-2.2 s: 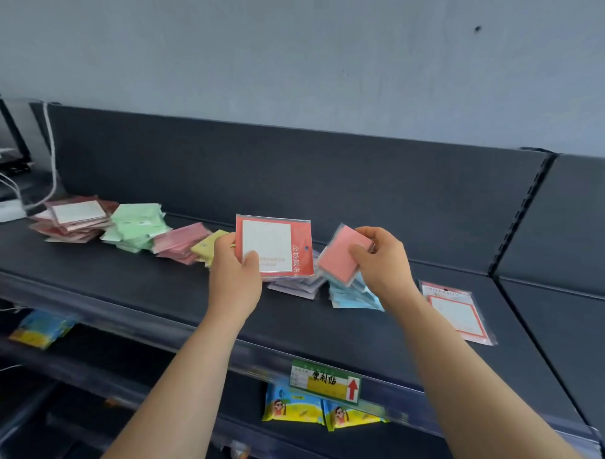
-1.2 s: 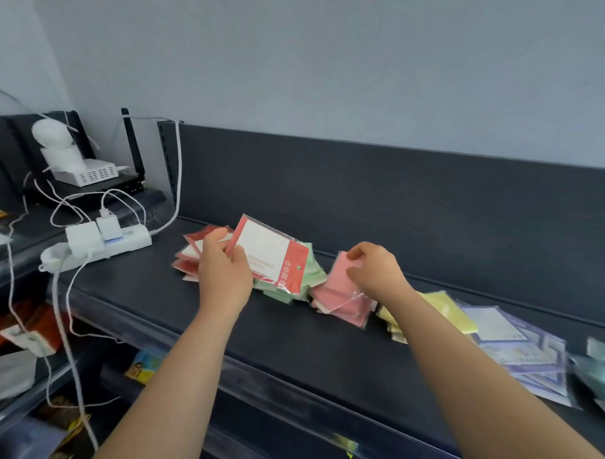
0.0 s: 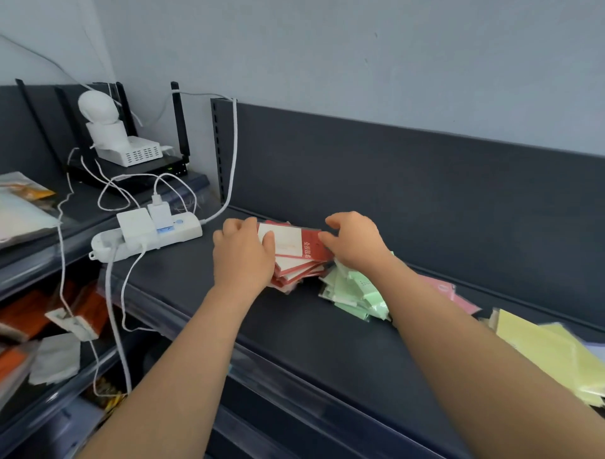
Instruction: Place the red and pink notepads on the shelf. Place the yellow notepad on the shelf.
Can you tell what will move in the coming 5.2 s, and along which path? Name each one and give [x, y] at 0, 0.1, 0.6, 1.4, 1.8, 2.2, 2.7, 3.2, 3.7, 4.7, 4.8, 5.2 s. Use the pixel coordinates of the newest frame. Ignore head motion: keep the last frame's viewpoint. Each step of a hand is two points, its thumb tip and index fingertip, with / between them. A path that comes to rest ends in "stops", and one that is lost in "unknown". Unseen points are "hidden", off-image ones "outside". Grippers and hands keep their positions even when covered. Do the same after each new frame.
left hand: [267, 230]/[254, 220] [282, 226]/[271, 210] [460, 279]/[451, 256] outside outside unknown
right hand: [325, 233]/[328, 233] [335, 230]/[338, 214] [509, 293]/[512, 282] outside unknown

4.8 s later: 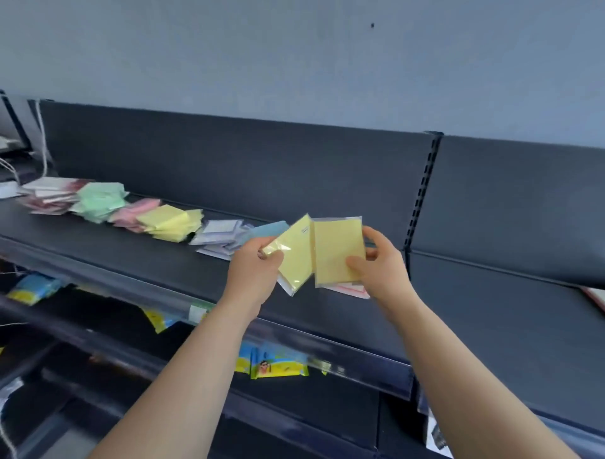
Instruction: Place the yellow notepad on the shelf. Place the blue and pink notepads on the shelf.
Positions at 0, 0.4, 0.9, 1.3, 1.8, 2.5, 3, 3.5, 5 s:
yellow notepad with small logo: [292, 254] [180, 220] [153, 202] [155, 209] [141, 211] [141, 211] hidden hidden hidden
yellow notepad: [337, 251] [238, 221] [195, 200] [179, 202] [167, 206] stops
large blue notepad: outside outside outside outside outside outside outside outside [597, 312]
left hand: [276, 254]/[282, 240] [164, 226]/[165, 213] [138, 203]/[143, 193] [136, 202]/[147, 210] [131, 204]/[141, 199] [260, 216]/[265, 206] [419, 263]/[420, 252] [517, 293]/[507, 290] outside/[604, 294]
right hand: [354, 260]/[358, 227] [255, 223]/[258, 212] [212, 200]/[215, 188] [193, 199]/[202, 191] [178, 203]/[192, 197] [298, 231]/[310, 231] [461, 280]/[472, 265] outside outside

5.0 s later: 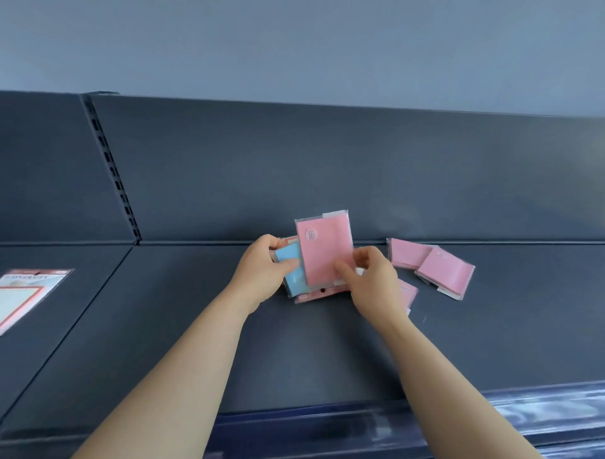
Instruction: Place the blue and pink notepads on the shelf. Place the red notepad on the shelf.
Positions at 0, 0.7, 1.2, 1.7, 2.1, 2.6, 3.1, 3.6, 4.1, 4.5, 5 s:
large blue notepad: [295, 268] [104, 262] outside outside outside outside outside outside outside outside outside
pink notepad with small logo: [326, 249] [153, 248] outside outside outside outside outside outside outside stops
left hand: [295, 260]/[288, 251] [50, 273]/[58, 260] outside outside outside outside outside outside outside outside outside
right hand: [341, 260]/[348, 256] [178, 254]/[180, 249] outside outside outside outside outside outside outside outside outside

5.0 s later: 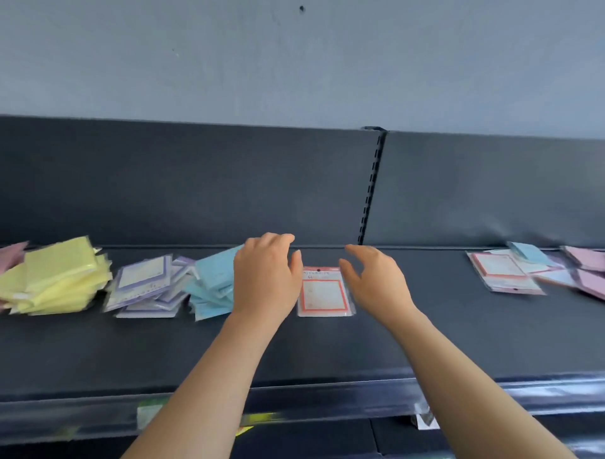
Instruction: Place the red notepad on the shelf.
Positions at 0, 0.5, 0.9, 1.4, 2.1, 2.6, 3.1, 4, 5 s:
orange-bordered University notepad pack: [504, 271] [504, 271] [472, 280] [449, 282] [443, 285] [432, 292] [436, 302] [332, 286] hidden
red notepad pack with white pad: [526, 262] [526, 262] [526, 262] [511, 266] [499, 278] [505, 291] [528, 299] [436, 286] [287, 286]
left hand: [295, 250]/[290, 237] [431, 285]/[423, 275] [474, 276]/[450, 267] [453, 273]/[432, 260] [464, 274]/[433, 258] [461, 297]/[424, 262] [488, 313]/[427, 280] [316, 291]/[318, 284] [263, 283]/[250, 263]
right hand: [344, 258]/[348, 241] [496, 285]/[495, 271] [505, 291]/[492, 278] [521, 286]/[501, 283] [512, 278]/[503, 276] [504, 294]/[497, 274] [516, 303]/[526, 279] [443, 261]/[442, 261] [308, 268]/[297, 266]

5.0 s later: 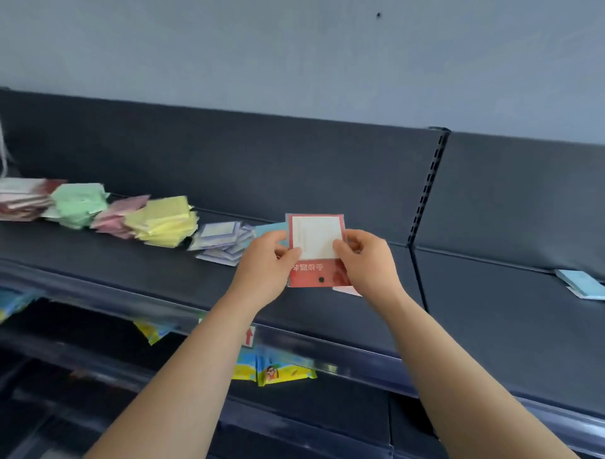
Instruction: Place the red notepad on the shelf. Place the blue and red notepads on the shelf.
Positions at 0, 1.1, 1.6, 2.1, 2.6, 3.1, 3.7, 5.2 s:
red notepad pack with white pad: [317, 250] [11, 187] [1, 181] stops
small blue notepad: [582, 283] [582, 283] [582, 283] [582, 283] [582, 283] [582, 283] [582, 283] [481, 289]
red notepad pack with white pad: outside outside outside outside outside outside outside [532, 296]
left hand: [298, 244]/[291, 229] outside outside outside [76, 194]/[89, 196] [235, 241]/[245, 232] [393, 257]/[395, 254] [505, 295]/[485, 275]
right hand: [340, 241]/[330, 239] [30, 190]/[38, 193] [22, 184]/[27, 189] [28, 177]/[43, 181] [106, 198]/[122, 191] [272, 258]/[280, 255] [432, 278]/[440, 268] [553, 302]/[569, 310]

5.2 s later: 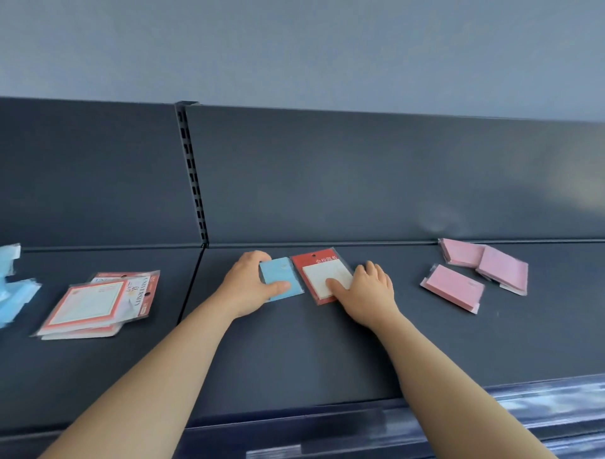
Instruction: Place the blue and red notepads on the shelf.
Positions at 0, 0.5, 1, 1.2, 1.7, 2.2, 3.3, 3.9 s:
small blue notepad: [280, 278] [274, 273] [232, 278] [165, 280] [17, 315] outside outside outside
red notepad pack with white pad: [323, 274] [315, 280] [281, 274] [235, 270] [98, 283] [66, 278] outside outside
left hand: [286, 284]/[272, 264] [282, 282]/[265, 258] [231, 284]/[227, 256] [164, 287]/[160, 255] [23, 317]/[16, 282] outside outside outside
right hand: [331, 278]/[353, 280] [323, 284]/[333, 285] [304, 273]/[305, 252] [272, 267]/[272, 245] [163, 283]/[166, 258] [138, 278]/[143, 255] outside outside

